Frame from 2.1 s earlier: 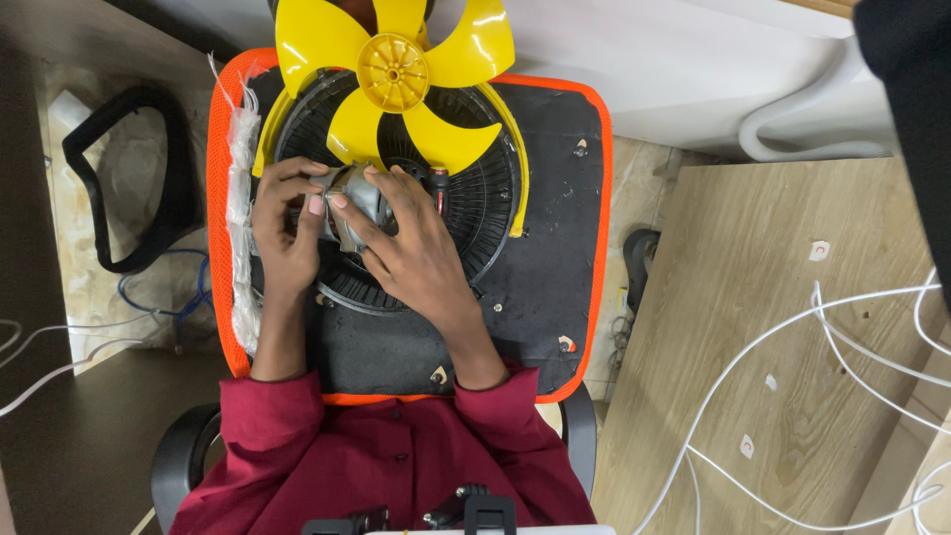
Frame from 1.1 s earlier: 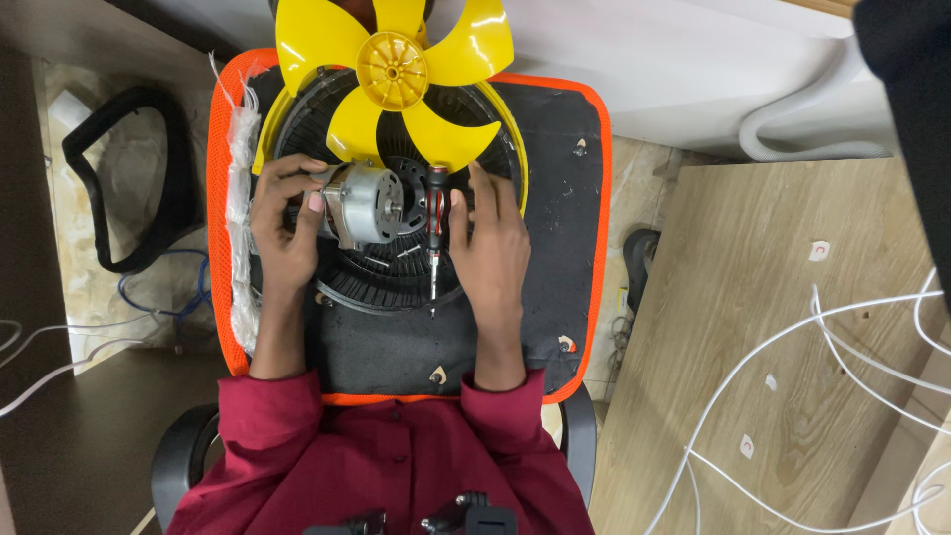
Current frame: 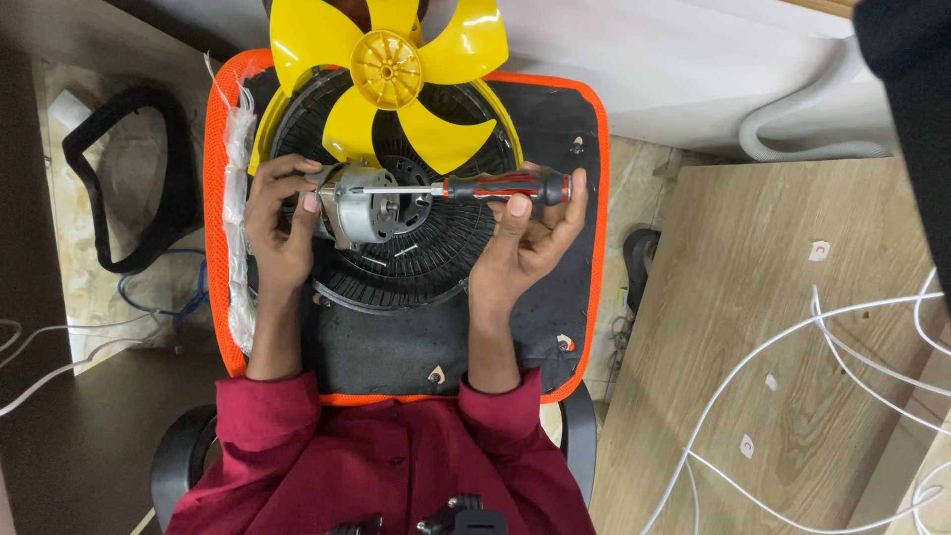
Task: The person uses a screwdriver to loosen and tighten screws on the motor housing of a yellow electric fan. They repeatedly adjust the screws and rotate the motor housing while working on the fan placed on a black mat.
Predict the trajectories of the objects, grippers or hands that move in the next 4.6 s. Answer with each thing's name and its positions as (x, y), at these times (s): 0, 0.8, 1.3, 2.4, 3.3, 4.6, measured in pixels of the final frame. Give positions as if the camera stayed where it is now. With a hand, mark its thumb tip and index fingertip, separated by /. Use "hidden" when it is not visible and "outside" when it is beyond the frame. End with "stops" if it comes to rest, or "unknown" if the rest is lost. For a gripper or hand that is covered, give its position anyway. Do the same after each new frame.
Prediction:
silver metal fan motor: (355, 205) (356, 204) (356, 203) (370, 199) (361, 206) (325, 205)
red and black screwdriver: (468, 187) (453, 187) (453, 188) (471, 173) (450, 196) (408, 197)
left hand: (316, 195)/(316, 186) (315, 196)/(316, 189) (312, 192)/(318, 184) (333, 165)/(336, 161) (321, 180)/(316, 178) (260, 175)/(289, 167)
right hand: (520, 200)/(577, 172) (507, 204)/(565, 168) (490, 201)/(559, 170) (518, 198)/(581, 165) (487, 218)/(556, 192) (451, 211)/(508, 173)

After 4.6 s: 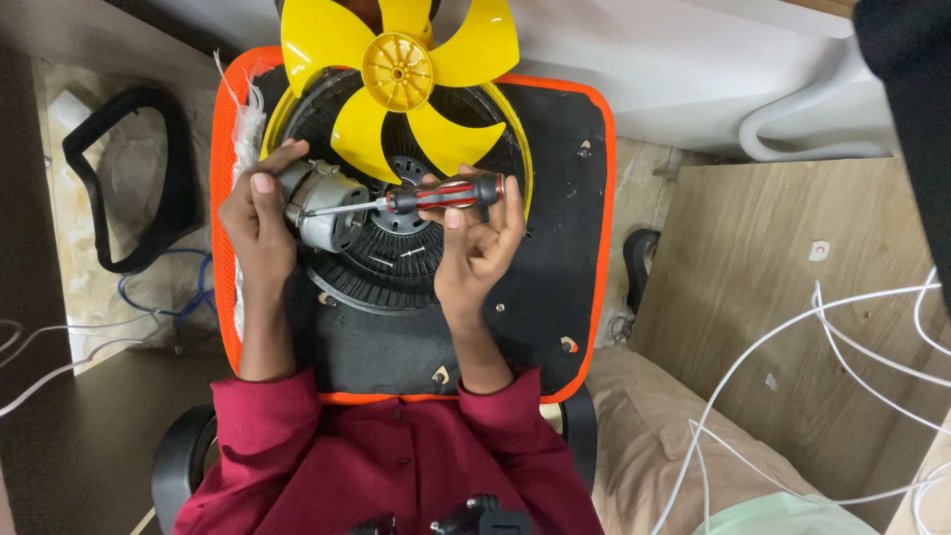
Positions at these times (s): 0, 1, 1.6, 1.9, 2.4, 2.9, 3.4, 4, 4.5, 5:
left hand: (261, 177)/(290, 169) (281, 201)/(279, 193) (277, 184)/(274, 178) (276, 189)/(275, 182) stops
right hand: (452, 212)/(508, 175) (456, 221)/(514, 188) (454, 220)/(513, 190) (449, 221)/(510, 191) stops

